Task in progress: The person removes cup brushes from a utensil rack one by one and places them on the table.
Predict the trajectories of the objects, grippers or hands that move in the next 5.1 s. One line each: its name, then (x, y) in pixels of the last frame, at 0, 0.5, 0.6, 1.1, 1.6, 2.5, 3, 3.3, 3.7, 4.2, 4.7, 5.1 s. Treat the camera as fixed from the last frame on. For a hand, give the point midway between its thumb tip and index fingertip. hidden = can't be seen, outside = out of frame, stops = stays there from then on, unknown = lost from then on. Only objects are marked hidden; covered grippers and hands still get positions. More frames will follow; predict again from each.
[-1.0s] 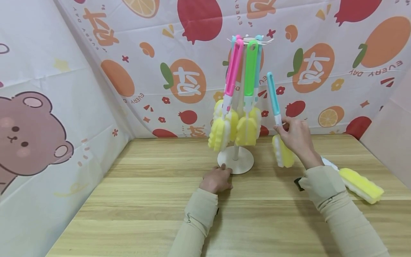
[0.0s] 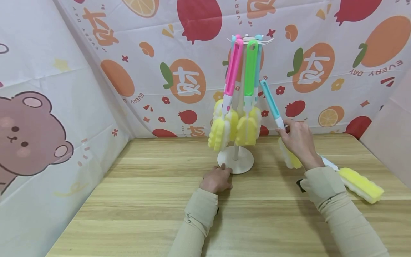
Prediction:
teal-handled sponge cup brush: (280, 124) (281, 125) (281, 125) (283, 127) (284, 130) (286, 135) (288, 137) (288, 139) (290, 142) (292, 144) (294, 146) (296, 147)
right hand: (270, 126) (271, 128) (272, 129) (274, 129) (277, 133) (279, 138) (280, 142) (281, 143) (284, 147) (286, 150) (288, 152) (290, 154)

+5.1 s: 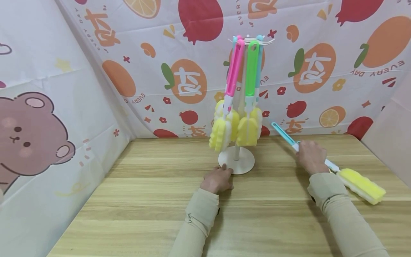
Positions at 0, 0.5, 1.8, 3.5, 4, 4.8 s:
teal-handled sponge cup brush: (297, 148) (301, 152) (306, 157) hidden (308, 159) (308, 159)
right hand: (292, 154) (296, 155) (300, 160) unknown

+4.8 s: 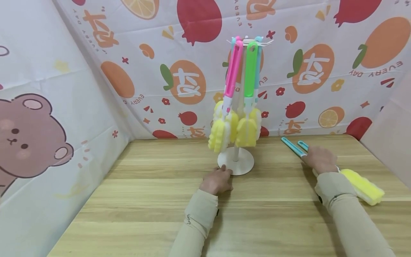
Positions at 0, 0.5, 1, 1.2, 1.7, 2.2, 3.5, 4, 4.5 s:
right hand: (298, 161) (292, 143) (291, 139) (290, 136) (283, 130) (278, 125) (262, 114) (254, 113) (252, 111)

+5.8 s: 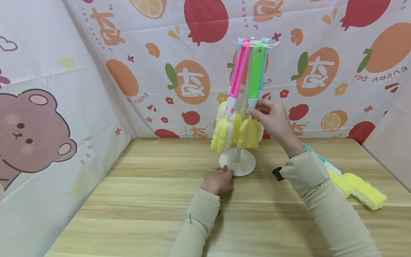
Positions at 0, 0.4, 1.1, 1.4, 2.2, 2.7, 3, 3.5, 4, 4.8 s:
green-handled sponge cup brush: (252, 100) (253, 100) (257, 100) (259, 101) (261, 101) (261, 101) (265, 101) (271, 103) (274, 107) (277, 111)
right hand: (240, 107) (240, 108) (244, 110) (245, 109) (248, 108) (250, 108) (251, 109) (257, 111) (260, 113) (265, 117)

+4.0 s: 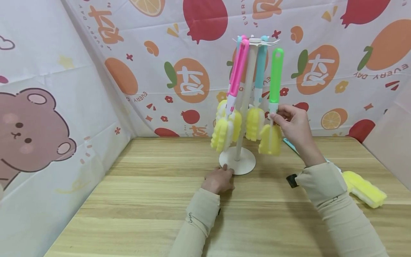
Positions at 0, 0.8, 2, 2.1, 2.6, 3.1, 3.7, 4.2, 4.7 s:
green-handled sponge cup brush: (274, 106) (277, 110) (278, 118) (278, 119) (278, 122) (279, 124) (280, 127) (280, 129) (281, 131)
right hand: (260, 111) (265, 115) (267, 122) (267, 122) (268, 126) (269, 128) (271, 131) stops

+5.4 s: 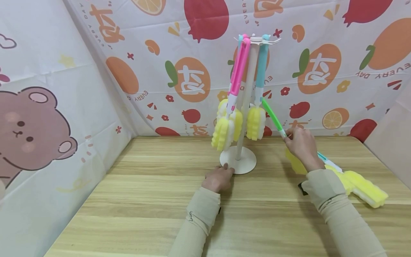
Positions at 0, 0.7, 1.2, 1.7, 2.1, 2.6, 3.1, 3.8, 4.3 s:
green-handled sponge cup brush: (284, 134) (286, 137) (287, 139) (288, 142) (290, 144) (291, 146) (294, 150) (295, 155) (298, 156)
right hand: (274, 136) (277, 139) (278, 141) (279, 144) (282, 148) (285, 151) (288, 154) stops

